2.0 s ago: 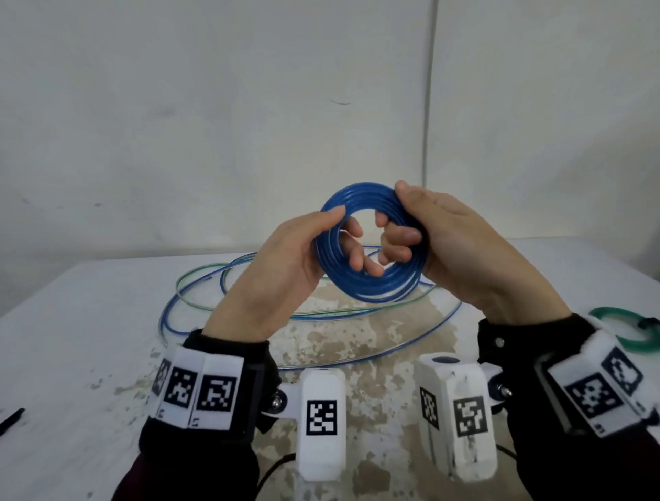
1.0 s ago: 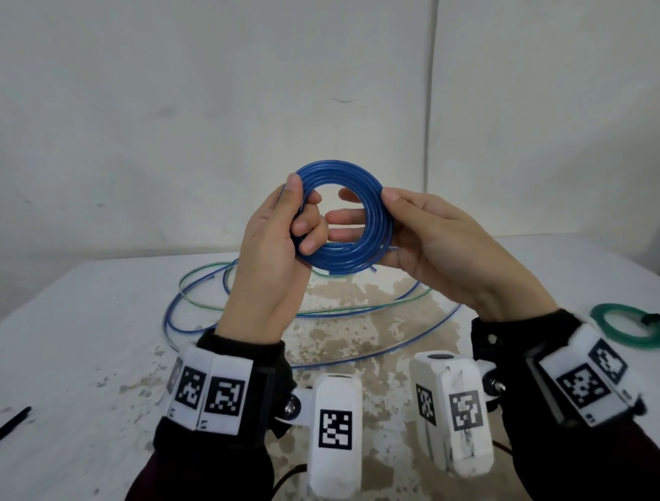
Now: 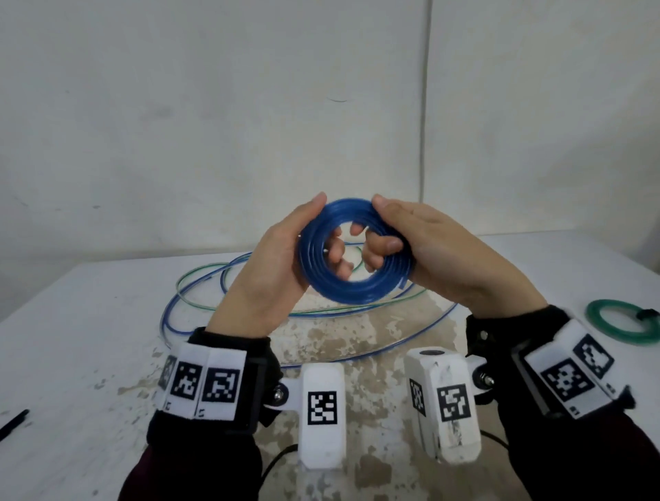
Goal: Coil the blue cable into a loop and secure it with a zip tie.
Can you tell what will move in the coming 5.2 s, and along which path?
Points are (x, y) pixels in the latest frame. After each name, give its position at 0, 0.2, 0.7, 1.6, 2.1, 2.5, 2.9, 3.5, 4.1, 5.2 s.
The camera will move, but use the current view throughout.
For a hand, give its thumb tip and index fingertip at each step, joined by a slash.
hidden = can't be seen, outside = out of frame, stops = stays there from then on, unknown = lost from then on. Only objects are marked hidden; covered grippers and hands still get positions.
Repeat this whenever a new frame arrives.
blue coiled cable: (355, 251) (355, 300) (353, 305) (301, 256) (134, 370) (19, 448) outside (117, 350) (348, 300) (304, 269)
black zip tie: hidden hidden hidden hidden hidden hidden outside (89, 228) (285, 225) (315, 263)
left hand: (330, 200)/(349, 234) (361, 237)/(363, 259) (371, 252)/(369, 260) (278, 197)/(281, 212) (44, 373)/(54, 374) outside outside (67, 275)/(63, 281) (264, 209)/(246, 201) (275, 219)/(274, 232)
right hand: (375, 196)/(356, 229) (351, 235)/(340, 248) (356, 196)/(331, 228) (335, 207)/(303, 245) (145, 298)/(142, 350) (38, 359)/(27, 422) (12, 385)/(0, 447) (126, 267)/(119, 329) (331, 230)/(344, 276) (300, 211)/(287, 229)

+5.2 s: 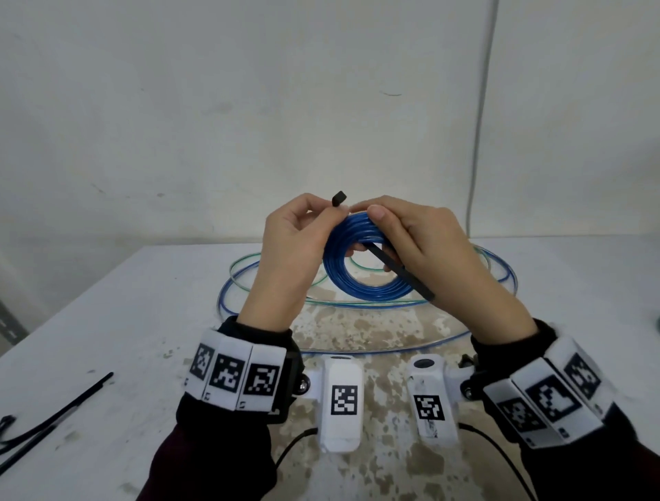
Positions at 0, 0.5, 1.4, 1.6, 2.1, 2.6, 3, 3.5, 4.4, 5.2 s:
blue coiled cable: (369, 258) (371, 265) (356, 263) (359, 264) (348, 234) (337, 244) (376, 263) (379, 267) (364, 269) (368, 270)
black zip tie: (379, 253) (390, 269) (349, 239) (368, 229) (338, 215) (332, 224) (383, 249) (391, 252) (367, 240) (374, 240)
left hand: (343, 209)/(342, 222) (355, 211)/(362, 224) (333, 203)/(354, 215) (339, 202)/(362, 214) (302, 183)/(328, 188) (308, 187)/(332, 197) (353, 202)/(356, 217) (357, 206)/(360, 221) (347, 204)/(366, 198) (351, 206)/(369, 195)
right hand: (372, 201)/(353, 219) (373, 204)/(347, 188) (366, 255)/(360, 246) (372, 217)/(360, 234) (342, 294)/(347, 201) (359, 241)/(344, 212) (373, 202)/(360, 202) (372, 198)/(376, 219) (357, 216)/(372, 252) (370, 208)/(379, 245)

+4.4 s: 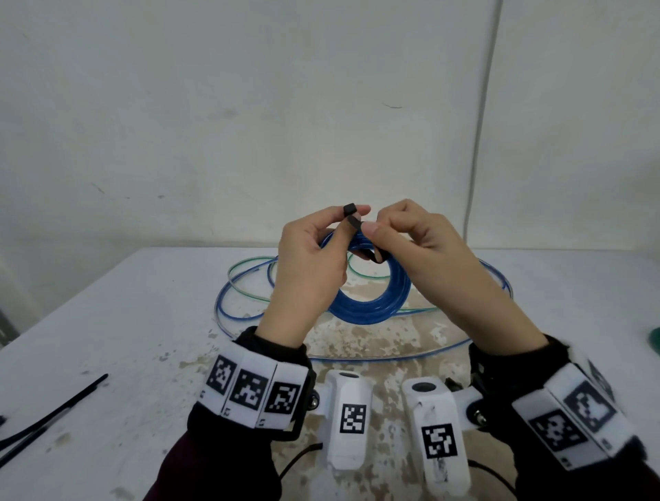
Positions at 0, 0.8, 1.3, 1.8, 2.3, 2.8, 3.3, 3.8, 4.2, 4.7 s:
blue coiled cable: (365, 277) (369, 278) (365, 279) (364, 281) (363, 284) (375, 305) (366, 304) (373, 309) stops
black zip tie: (369, 248) (376, 249) (371, 249) (371, 249) (374, 235) (407, 257) (392, 244) (390, 241) (384, 224) (390, 219)
left hand: (349, 213)/(368, 207) (354, 215)/(372, 205) (351, 215)/(369, 206) (353, 217)/(374, 208) (364, 220)/(383, 223) (392, 241)/(407, 252) (379, 243)/(381, 264) (375, 237)/(384, 262) (369, 231)/(372, 255) (387, 235)/(378, 259)
right hand: (360, 225)/(374, 260) (373, 217)/(381, 253) (371, 220)/(380, 258) (371, 223)/(377, 260) (374, 212)/(376, 248) (404, 208)/(415, 225) (390, 223)/(383, 226) (386, 218)/(387, 229) (375, 221)/(380, 238) (381, 220)/(393, 238)

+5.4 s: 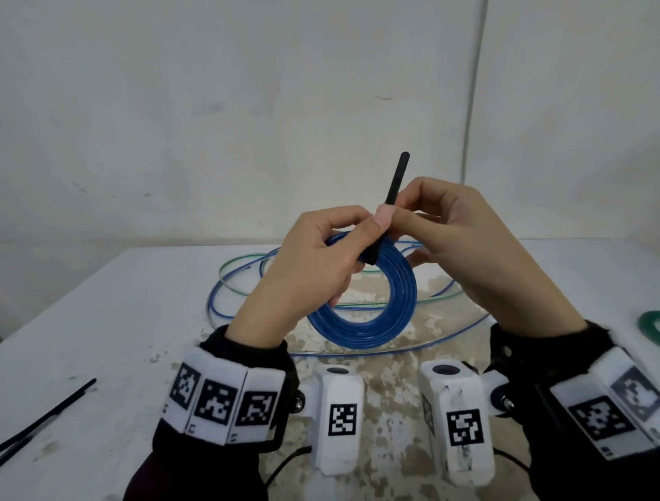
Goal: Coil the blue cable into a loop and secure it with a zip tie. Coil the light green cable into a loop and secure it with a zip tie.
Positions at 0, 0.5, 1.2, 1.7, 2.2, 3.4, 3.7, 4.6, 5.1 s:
blue coiled cable: (361, 291) (369, 293) (433, 284) outside outside outside stops
black zip tie: (389, 202) (409, 206) (453, 220) outside outside outside hidden hidden hidden
light green cable: (361, 305) (361, 305) (361, 305) (361, 305) (361, 305) (456, 220) (429, 235) (411, 205) (409, 248)
left hand: (385, 214)/(392, 243) (391, 223)/(384, 255) (385, 212)/(406, 230) (450, 285)/(468, 291) (429, 296)/(445, 300) (370, 174)/(393, 184) (375, 226)/(383, 225) (417, 214)/(410, 229) (388, 202)/(397, 239)
right hand: (376, 209)/(390, 223) (376, 212)/(391, 224) (429, 249)/(408, 260) outside outside (467, 187)/(454, 183) (439, 204)/(424, 206) (417, 178)/(415, 207) (395, 205)/(398, 243)

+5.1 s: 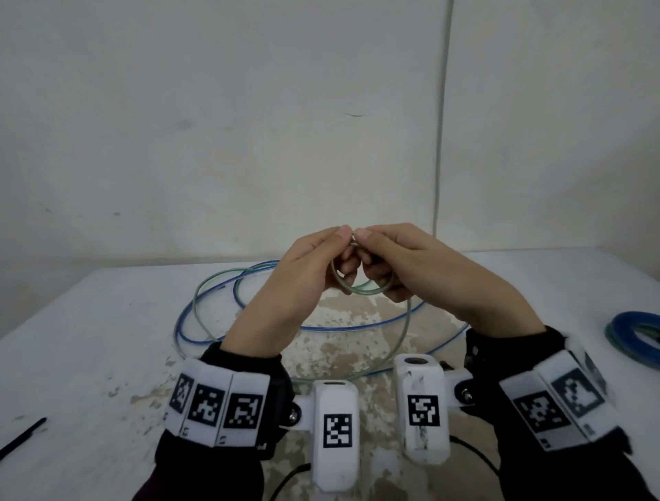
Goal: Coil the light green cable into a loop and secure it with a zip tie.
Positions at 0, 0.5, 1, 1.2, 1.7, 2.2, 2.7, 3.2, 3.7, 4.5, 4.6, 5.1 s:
light green cable: (366, 274) (368, 273) (358, 267) (352, 253) (350, 261) (346, 242) (343, 255) (337, 260) (337, 254) (349, 260) (349, 257) (350, 253)
left hand: (347, 225)/(354, 265) (350, 231)/(341, 270) (338, 228)/(349, 257) (320, 220)/(325, 245) (331, 217)/(335, 251) (315, 200)/(323, 236) (323, 217)/(335, 249) (317, 219)/(315, 248) (309, 204)/(321, 245) (332, 212)/(327, 250) (329, 209)/(329, 248) (325, 216)/(327, 252)
right hand: (354, 228)/(358, 267) (360, 221)/(374, 255) (353, 221)/(349, 258) (359, 214)/(349, 246) (356, 213)/(350, 247) (363, 203)/(346, 238) (355, 212)/(351, 249) (345, 218)/(330, 252) (348, 212)/(342, 250) (358, 211)/(361, 249) (359, 210)/(355, 250) (361, 208)/(356, 244)

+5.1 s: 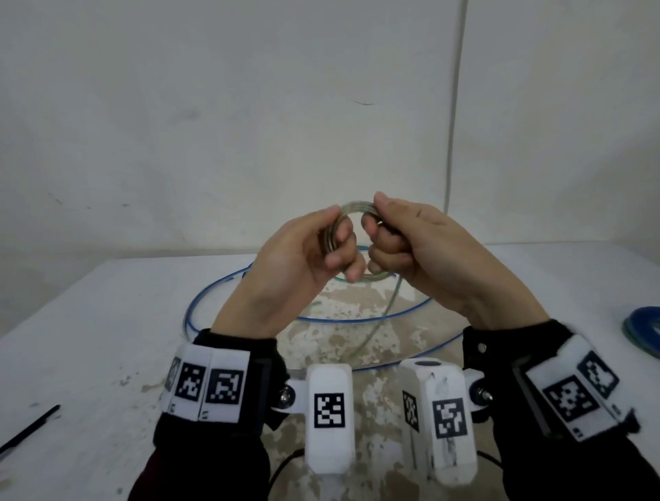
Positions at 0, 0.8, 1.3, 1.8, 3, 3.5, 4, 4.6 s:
light green cable: (361, 244) (356, 245) (354, 228) (353, 224) (372, 208) (353, 269) (350, 271) (351, 258)
left hand: (338, 205)/(340, 241) (339, 203)/(348, 236) (326, 188)/(333, 224) (327, 188)/(334, 223) (352, 236)/(358, 227) (336, 219)/(340, 257) (341, 229)/(337, 265) (338, 208)/(339, 253)
right hand: (375, 197)/(369, 234) (368, 199)/(358, 233) (363, 226)/(348, 214) (362, 223)/(352, 206) (405, 181)/(393, 203) (354, 225)/(346, 256) (351, 238)/(347, 263) (364, 210)/(362, 247)

